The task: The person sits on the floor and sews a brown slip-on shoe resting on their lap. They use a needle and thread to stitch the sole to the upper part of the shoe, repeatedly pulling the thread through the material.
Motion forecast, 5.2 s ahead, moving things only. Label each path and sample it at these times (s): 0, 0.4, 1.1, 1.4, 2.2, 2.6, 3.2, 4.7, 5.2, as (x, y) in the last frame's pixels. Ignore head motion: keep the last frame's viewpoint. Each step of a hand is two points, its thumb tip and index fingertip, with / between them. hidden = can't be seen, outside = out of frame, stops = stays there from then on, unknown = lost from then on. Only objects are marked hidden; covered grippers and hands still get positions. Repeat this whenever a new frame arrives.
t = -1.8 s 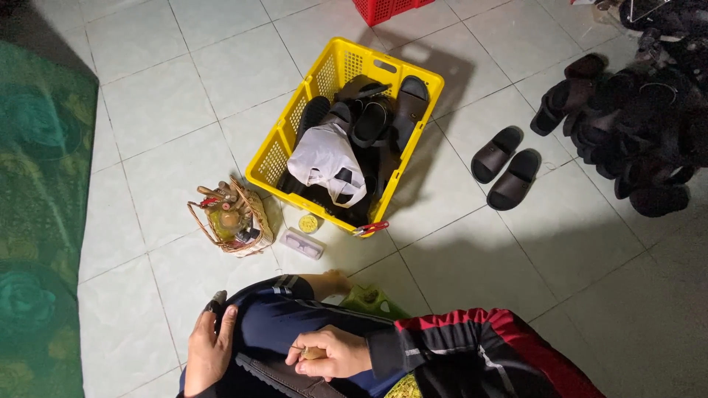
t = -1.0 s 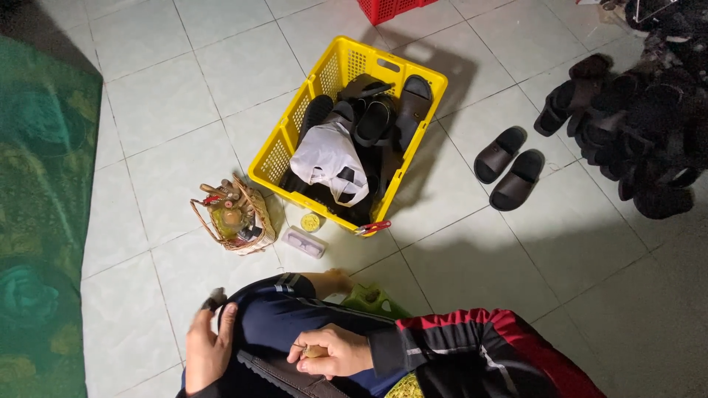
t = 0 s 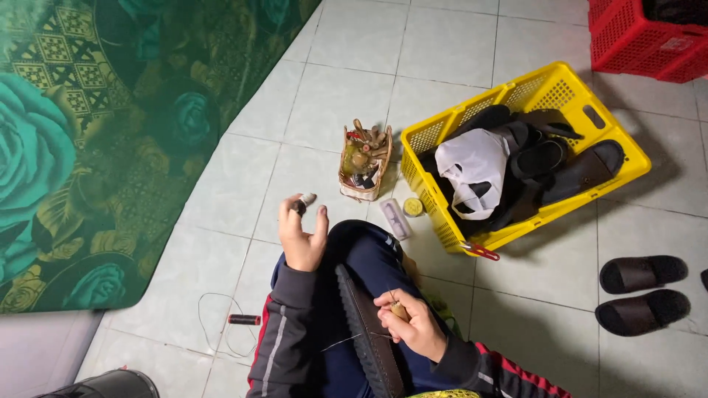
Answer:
brown slip-on sandal with black sole: (370, 335) (370, 335) (370, 335) (370, 335) (370, 335) (339, 308) (340, 310) (342, 312) (346, 315)
wooden-handled sewing awl: (398, 311) (400, 310) (401, 312) (402, 311) (398, 310) (396, 312) (387, 321) hidden hidden
thin sewing thread: (343, 342) (343, 342) (343, 342) (343, 342) (343, 342) (342, 324) (338, 328) (318, 330) (320, 332)
left hand: (323, 210)/(311, 196) (348, 231)/(341, 223) (346, 231)/(336, 216) (345, 224)/(335, 211) (326, 326)/(321, 309) (349, 331)/(342, 317) (348, 334)/(343, 322) (346, 346)/(339, 333) (333, 343)/(323, 351)
right hand: (386, 318)/(378, 307) (388, 317)/(381, 308) (388, 318)/(380, 308) (388, 318)/(381, 305) (395, 320)/(380, 290) (384, 326)/(375, 311) (373, 328)/(370, 322) (396, 322)/(381, 319) (396, 302)/(396, 300)

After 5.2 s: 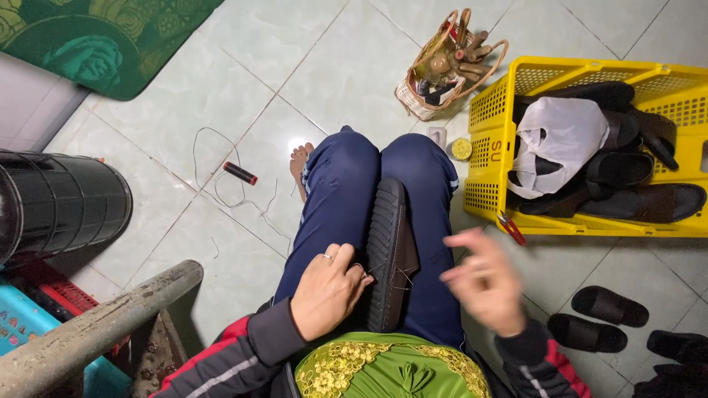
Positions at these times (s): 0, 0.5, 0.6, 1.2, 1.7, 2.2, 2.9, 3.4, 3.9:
wooden-handled sewing awl: hidden (445, 296) (442, 294) (424, 278) (409, 265) hidden hidden hidden (427, 292)
thin sewing thread: (378, 269) (410, 266) (407, 249) hidden hidden hidden hidden hidden (406, 290)
left hand: (370, 277)/(354, 278) (372, 215)/(399, 221) (378, 186)/(402, 194) (372, 266)/(379, 210) (382, 281)/(383, 222) (382, 284)/(381, 223) (369, 294)/(382, 287) (368, 275)/(373, 247) (356, 282)/(373, 254)
right hand: (456, 274)/(462, 274) (426, 299)/(418, 290) (421, 295)/(414, 288) (423, 277)/(404, 252) (425, 278)/(402, 256) (427, 281)/(400, 255) (405, 278)/(401, 257) (421, 275)/(401, 252) (430, 299)/(418, 277)

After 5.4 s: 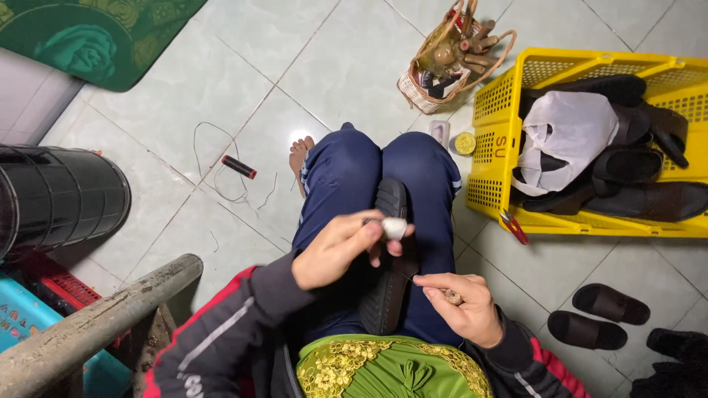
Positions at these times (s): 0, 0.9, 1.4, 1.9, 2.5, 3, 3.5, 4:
brown slip-on sandal with black sole: (389, 263) (382, 262) (380, 263) (382, 261) (385, 258) (386, 247) (391, 253) (389, 253)
wooden-handled sewing awl: (450, 295) (405, 261) (409, 263) hidden hidden (414, 267) (413, 271) (411, 274)
thin sewing thread: (407, 271) hidden hidden hidden hidden (391, 266) (377, 259) (387, 263)
left hand: (377, 227)/(405, 232) (381, 275)/(384, 217) (374, 270)/(360, 262) (377, 266)/(377, 244) (357, 281)/(369, 242) (395, 287)/(398, 273) (383, 278)/(386, 269) (386, 280)/(387, 269)
right hand: (429, 293)/(419, 283) (427, 275)/(406, 251) (405, 274)/(407, 252) (403, 273)/(399, 253) (441, 290)/(411, 270) (426, 275)/(423, 263) (446, 282)/(437, 264) (421, 283)/(415, 274)

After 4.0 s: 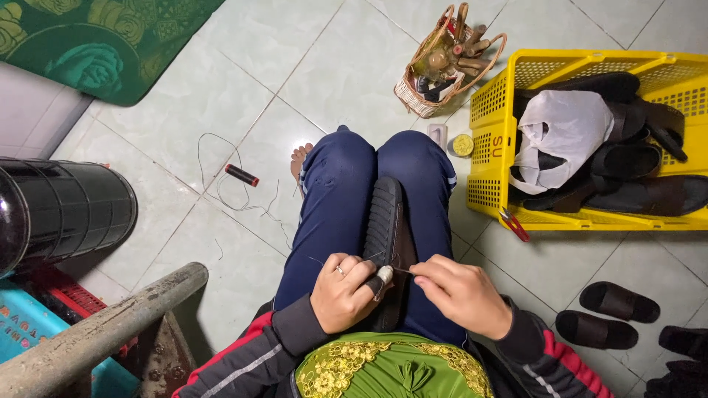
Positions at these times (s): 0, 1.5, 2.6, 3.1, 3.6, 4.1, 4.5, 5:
wooden-handled sewing awl: (412, 272) hidden (404, 255) (409, 258) (414, 262) (419, 265) (427, 269) (437, 274)
thin sewing thread: (387, 261) hidden hidden hidden (407, 249) (401, 260) (390, 253) (397, 267)
left hand: (386, 278)/(387, 267) (352, 244)/(383, 197) (370, 265)/(357, 261) (375, 264)/(377, 234) (365, 270)/(385, 239) (390, 278)/(398, 258) (386, 283)/(390, 264) (375, 274)/(362, 280)
right hand: (421, 280)/(415, 272) (426, 274)/(411, 246) (404, 264)/(406, 250) (404, 266)/(402, 246) (463, 275)/(436, 246) (429, 275)/(425, 263) (441, 276)/(436, 267) (419, 282)/(417, 249)

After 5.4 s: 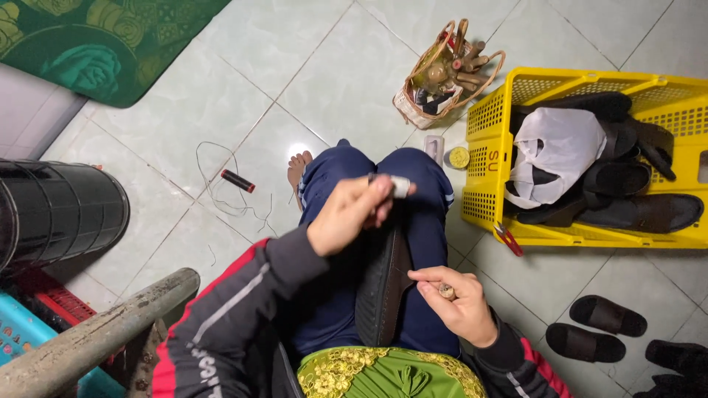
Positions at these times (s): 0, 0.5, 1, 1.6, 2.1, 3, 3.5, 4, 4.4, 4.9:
wooden-handled sewing awl: (445, 291) (410, 266) (399, 263) (400, 260) (404, 268) (430, 279) (412, 276) (431, 278) (449, 286) (408, 260)
thin sewing thread: (403, 263) (348, 215) hidden hidden hidden (387, 261) (397, 270) (381, 276) (403, 257) (349, 220)
left hand: (385, 181)/(411, 189) (298, 170)/(296, 155) (372, 276)/(373, 227) (372, 272)/(360, 261) (370, 265)/(372, 244) (356, 288)/(360, 256) (384, 287)/(388, 275) (371, 278)/(359, 275) (386, 200)/(410, 208) (310, 188)/(320, 164)
right hand: (423, 289)/(413, 279) (421, 279)/(404, 256) (419, 274)/(396, 252) (399, 270)/(399, 253) (398, 272)/(398, 257) (430, 286)/(425, 264) (420, 282)/(416, 273) (411, 292)/(414, 244) (423, 286)/(416, 279) (424, 273)/(404, 249)

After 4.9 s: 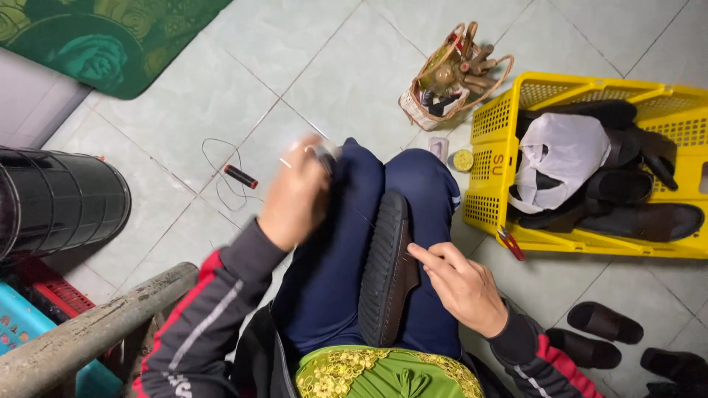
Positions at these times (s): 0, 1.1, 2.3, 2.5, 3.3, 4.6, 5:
brown slip-on sandal with black sole: (387, 269) (389, 274) (408, 273) (406, 270) (396, 282) (380, 271) (381, 267)
left hand: (321, 182)/(333, 158) (399, 278)/(396, 222) (400, 257)/(402, 226) (400, 254)/(400, 219) (388, 240)/(386, 228) (367, 256)/(370, 234) (353, 273)/(364, 244)
right hand: (431, 272)/(413, 248) (411, 258)/(406, 245) (422, 255)/(426, 248) (422, 252)/(427, 246) (418, 258)/(424, 250) (438, 285)/(408, 255) (419, 288)/(403, 263)

